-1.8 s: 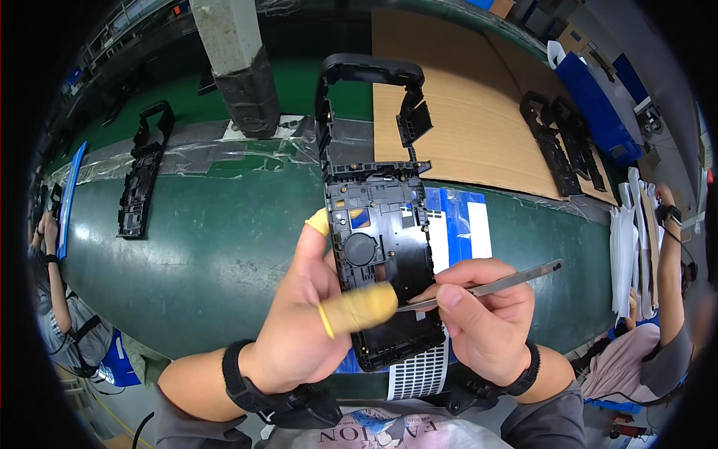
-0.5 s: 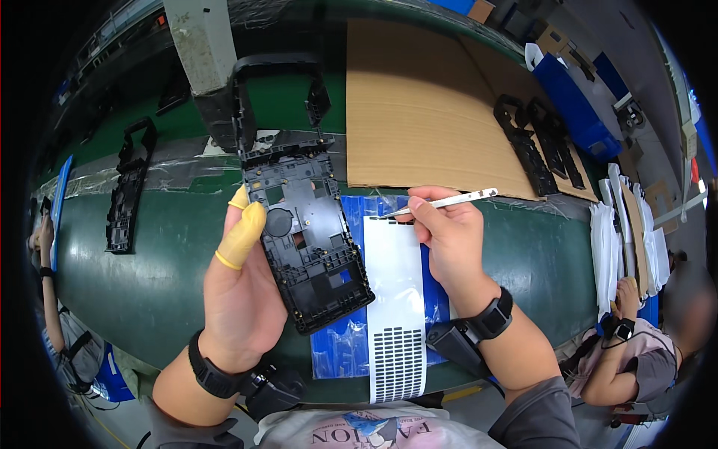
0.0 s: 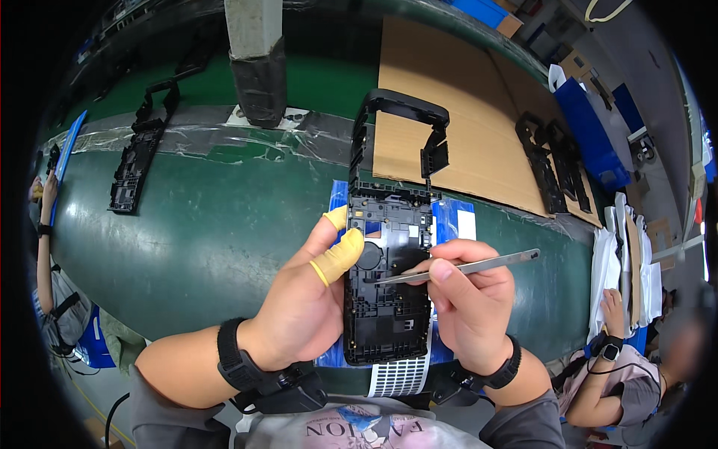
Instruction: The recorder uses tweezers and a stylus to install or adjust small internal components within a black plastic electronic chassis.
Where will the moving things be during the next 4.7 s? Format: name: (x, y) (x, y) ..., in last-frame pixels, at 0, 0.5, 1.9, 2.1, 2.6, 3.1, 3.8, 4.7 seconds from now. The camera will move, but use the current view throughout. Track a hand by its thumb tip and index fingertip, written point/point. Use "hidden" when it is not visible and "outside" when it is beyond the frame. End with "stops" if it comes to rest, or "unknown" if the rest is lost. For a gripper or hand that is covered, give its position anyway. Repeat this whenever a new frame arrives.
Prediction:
metal tweezers: (460, 269) (457, 268) (574, 217) (539, 215) (587, 222) (515, 221) (483, 211) (485, 284)
black plastic chassis: (392, 230) (389, 229) (445, 89) (360, 74) (462, 77) hidden hidden hidden
black plastic chassis: (540, 166) (540, 166) (540, 166) (540, 166) (544, 164) (446, 99) (368, 168) (417, 212)
left hand: (356, 226)/(380, 205) (354, 228)/(379, 206) (350, 65)/(355, 67) (345, 54)/(319, 43) (536, 161)/(521, 150) (414, 52)/(430, 70) (334, 126)/(363, 141) (390, 201)/(411, 187)
right hand: (440, 269)/(437, 247) (437, 267)/(434, 248) (572, 205)/(570, 196) (531, 199)/(528, 192) (588, 209)/(586, 201) (503, 210)/(499, 200) (462, 206)/(463, 198) (466, 287)/(462, 265)

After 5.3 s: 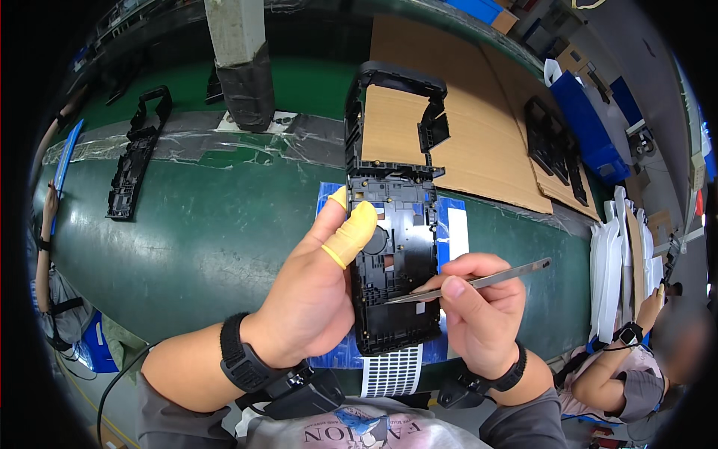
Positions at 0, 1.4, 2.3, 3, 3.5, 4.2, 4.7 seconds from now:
metal tweezers: (471, 284) (475, 272) (475, 208) (474, 260) (474, 259) (493, 252) (544, 221)
black plastic chassis: hidden (402, 201) (354, 171) (410, 222) (410, 222) (404, 221) (335, 77)
right hand: (452, 288)/(447, 265) (461, 269)/(458, 249) (459, 201)/(455, 193) (461, 259)/(456, 239) (457, 258)/(452, 238) (490, 249)/(483, 232) (533, 208)/(529, 197)

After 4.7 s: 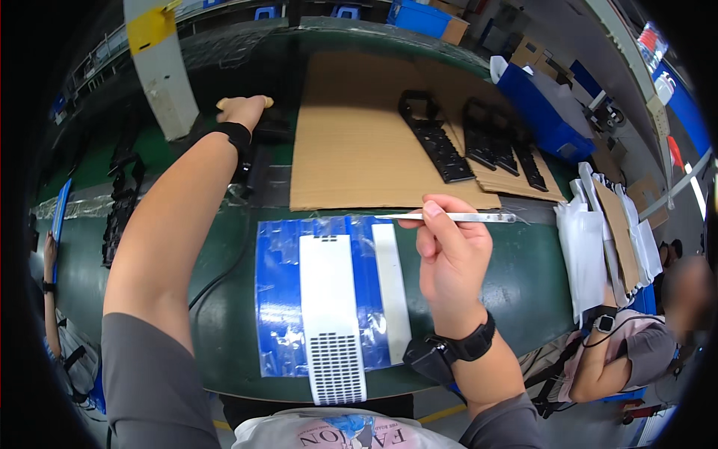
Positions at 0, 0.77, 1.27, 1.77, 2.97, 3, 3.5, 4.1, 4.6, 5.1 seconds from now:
metal tweezers: (449, 217) (447, 221) (390, 218) (395, 231) (404, 221) (403, 219) (387, 217) (368, 271) (361, 268) (366, 267)
black plastic chassis: (434, 137) (370, 116) (221, 202) (248, 226) (245, 221) (244, 220) (243, 226) (280, 246) (277, 249) (290, 247)
left hand: (264, 96)/(250, 98) (348, 113)/(355, 104) (212, 201)/(222, 176) (243, 224)/(263, 202) (275, 288)/(257, 202) (270, 280)/(251, 198) (238, 225)/(255, 204) (261, 241)/(294, 225) (264, 249)/(294, 224) (304, 299)/(288, 226)
right hand: (432, 206)/(429, 197) (431, 208)/(426, 200) (368, 217)/(367, 213) (375, 233)/(371, 224) (383, 226)/(379, 216) (386, 215)/(384, 208) (370, 216)/(367, 211) (350, 275)/(346, 254) (342, 271)/(338, 255) (346, 270)/(342, 255)

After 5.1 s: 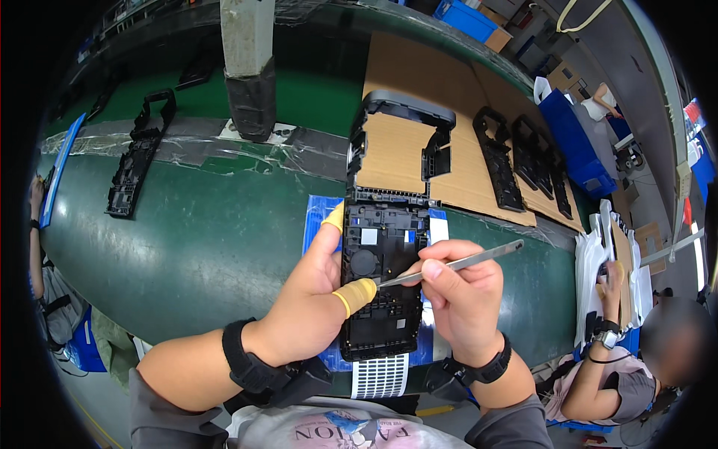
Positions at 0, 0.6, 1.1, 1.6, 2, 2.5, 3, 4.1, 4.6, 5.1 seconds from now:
metal tweezers: (453, 265) (500, 220) (520, 227) (443, 215) (446, 216) (447, 280) (446, 281) (445, 212) (440, 260) (439, 258)
black plastic chassis: (498, 161) (498, 161) (482, 136) (347, 175) (342, 181) (369, 224) (368, 224) (339, 187) (375, 232) (373, 230)
left hand: (379, 289)/(367, 206) (412, 80)/(402, 67) (473, 109)/(470, 94) (297, 130)/(324, 137) (302, 160)/(330, 159) (333, 203)/(381, 210) (339, 211)/(377, 210) (299, 174)/(328, 167) (350, 220)/(374, 208) (350, 223)/(374, 210)
right hand: (432, 265)/(427, 248) (489, 208)/(484, 202) (516, 214)/(513, 204) (424, 209)/(422, 204) (428, 211)/(425, 204) (430, 281)/(427, 260) (426, 284)/(421, 263) (427, 207)/(423, 199) (425, 257)/(419, 239) (425, 254)/(419, 239)

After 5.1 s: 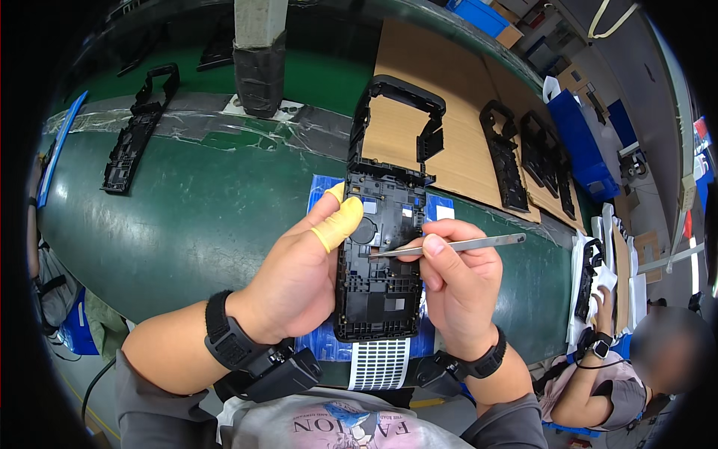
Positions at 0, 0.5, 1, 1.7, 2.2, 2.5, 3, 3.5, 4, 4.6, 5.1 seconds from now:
metal tweezers: (449, 247) (470, 236) (531, 217) (518, 218) (444, 199) (446, 203) (445, 271) (445, 273) (448, 265) (454, 283) (454, 309)
black plastic chassis: (386, 210) (383, 211) (332, 63) (371, 57) hidden hidden hidden hidden hidden hidden hidden
black plastic chassis: (505, 158) (505, 158) (505, 158) (472, 119) (338, 145) (345, 156) (366, 203) (365, 202) (374, 194) (302, 135) (302, 178)
left hand: (357, 203)/(383, 192) (371, 224)/(382, 187) (354, 39)/(333, 30) (460, 89)/(453, 86) (293, 110)/(320, 119) (312, 152)/(329, 136) (343, 197)/(368, 175) (348, 200)/(370, 178) (372, 282)/(369, 168) (290, 141)/(307, 116) (303, 168)/(328, 138)
right hand: (434, 242)/(428, 225) (473, 228)/(467, 213) (532, 205)/(526, 194) (510, 204)/(506, 195) (421, 194)/(418, 189) (430, 198)/(426, 190) (428, 269)/(424, 250) (428, 271)/(423, 250) (433, 262)/(429, 244) (430, 285)/(426, 269) (437, 307)/(436, 291)

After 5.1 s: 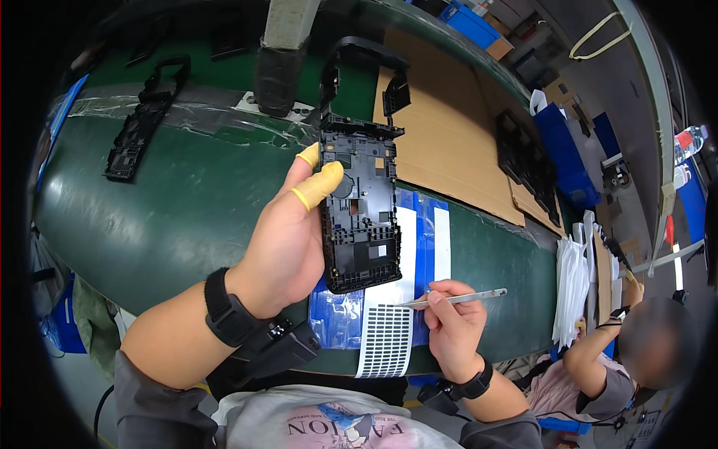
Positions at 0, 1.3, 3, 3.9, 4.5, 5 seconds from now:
metal tweezers: (451, 300) (450, 257) (537, 237) (463, 308) (487, 299) (457, 293)
black plastic chassis: (360, 168) (395, 216) hidden hidden hidden hidden
black plastic chassis: hidden (482, 169) (454, 114) (381, 204) (390, 202) (401, 216)
left hand: (334, 164)/(352, 140) (377, 216)/(391, 193) (467, 107)/(456, 93) (361, 175)/(371, 159) (384, 195)/(386, 170) (386, 206)/(394, 183)
right hand: (435, 298)/(435, 284) (441, 253)/(440, 232) (535, 226)/(530, 216) (452, 302)/(454, 290) (480, 294)/(481, 276) (448, 295)/(451, 275)

